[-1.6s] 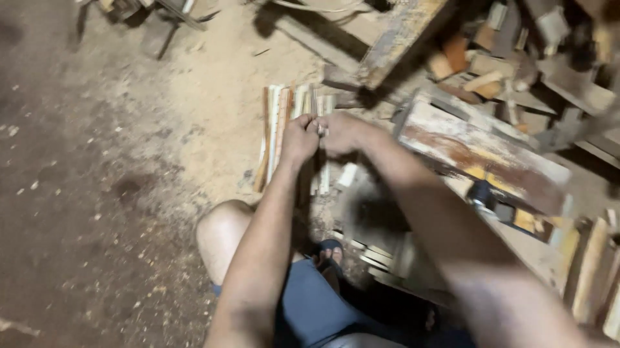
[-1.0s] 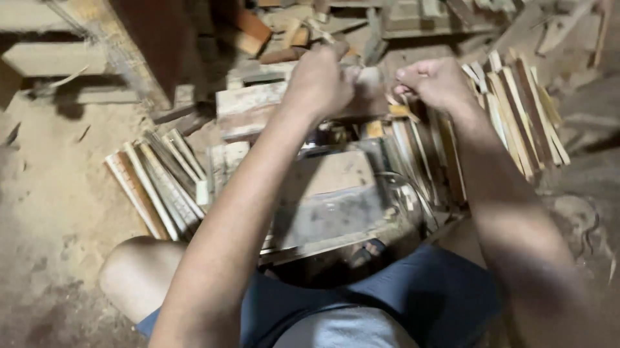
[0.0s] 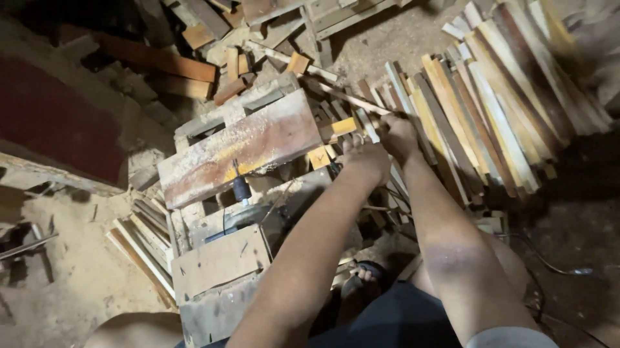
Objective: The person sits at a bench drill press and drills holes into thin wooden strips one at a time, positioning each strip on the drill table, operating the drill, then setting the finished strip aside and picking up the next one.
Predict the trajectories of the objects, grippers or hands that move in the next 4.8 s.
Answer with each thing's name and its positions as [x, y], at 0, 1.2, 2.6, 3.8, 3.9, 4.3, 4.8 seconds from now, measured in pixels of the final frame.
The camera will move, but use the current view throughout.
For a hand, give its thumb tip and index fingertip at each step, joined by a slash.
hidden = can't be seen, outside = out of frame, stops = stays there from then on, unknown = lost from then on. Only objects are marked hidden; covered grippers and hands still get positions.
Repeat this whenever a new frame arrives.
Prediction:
orange-brown wooden strip: hidden [382, 139] [247, 140] [282, 147] stops
left hand: [378, 171]/[373, 155] [363, 148]/[351, 130] [186, 175]/[197, 179] [232, 174]/[232, 168] [234, 174]/[233, 169] [235, 173]/[233, 171] [234, 176]/[232, 175]
right hand: [377, 128]/[380, 131] [384, 141]/[385, 136] [274, 124]/[279, 116] [260, 163]/[259, 154] [261, 162]/[259, 154] [258, 164]/[258, 156] [256, 163]/[257, 159]

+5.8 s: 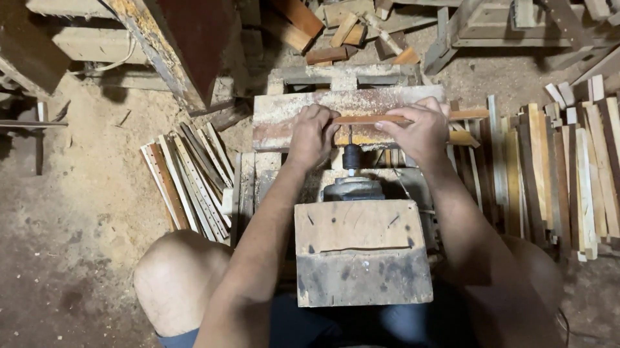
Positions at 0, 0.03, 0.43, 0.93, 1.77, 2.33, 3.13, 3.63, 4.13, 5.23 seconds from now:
orange-brown wooden strip: [398, 118] [398, 117] [397, 119] [397, 120] [397, 124] [392, 117] [388, 120] [390, 122] [377, 115] [373, 120]
right hand: [383, 125]/[391, 116] [383, 124]/[391, 116] [381, 123]/[389, 119] [380, 124]/[388, 121] [377, 127]/[388, 120] [372, 123]/[381, 112] [368, 125]/[377, 117] [370, 123]/[379, 120] [387, 122]/[395, 109] [377, 124]/[390, 118]

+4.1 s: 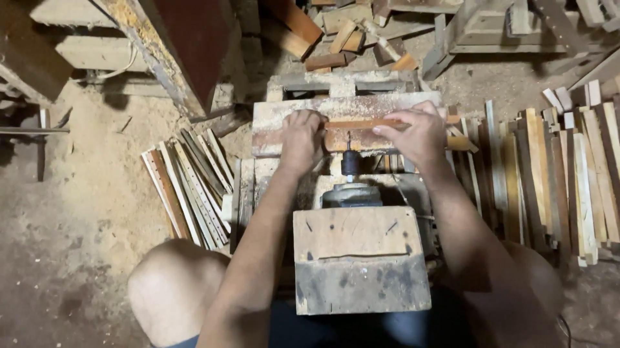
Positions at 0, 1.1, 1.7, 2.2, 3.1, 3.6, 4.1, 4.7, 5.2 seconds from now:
orange-brown wooden strip: [371, 124] [367, 128] [360, 125] [362, 126] [362, 129] [360, 131] [358, 128] [356, 129] [356, 134]

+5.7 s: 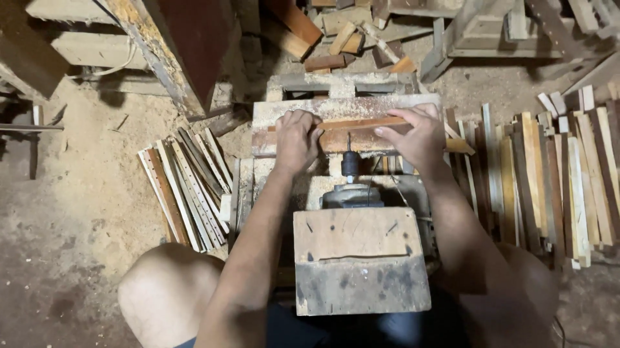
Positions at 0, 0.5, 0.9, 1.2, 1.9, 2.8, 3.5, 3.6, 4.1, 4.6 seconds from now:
orange-brown wooden strip: [353, 124] [347, 121] [345, 123] [345, 127] [341, 122] [332, 123] [333, 127] [334, 125] [322, 123] [321, 123]
left hand: [320, 132]/[317, 127] [330, 130]/[326, 124] [329, 131]/[326, 127] [329, 133]/[327, 130] [321, 130]/[319, 126] [332, 129]/[330, 124] stops
right hand: [380, 133]/[388, 115] [379, 129]/[383, 117] [378, 130]/[382, 120] [375, 131]/[379, 122] [379, 129]/[382, 114] [373, 127]/[377, 117] stops

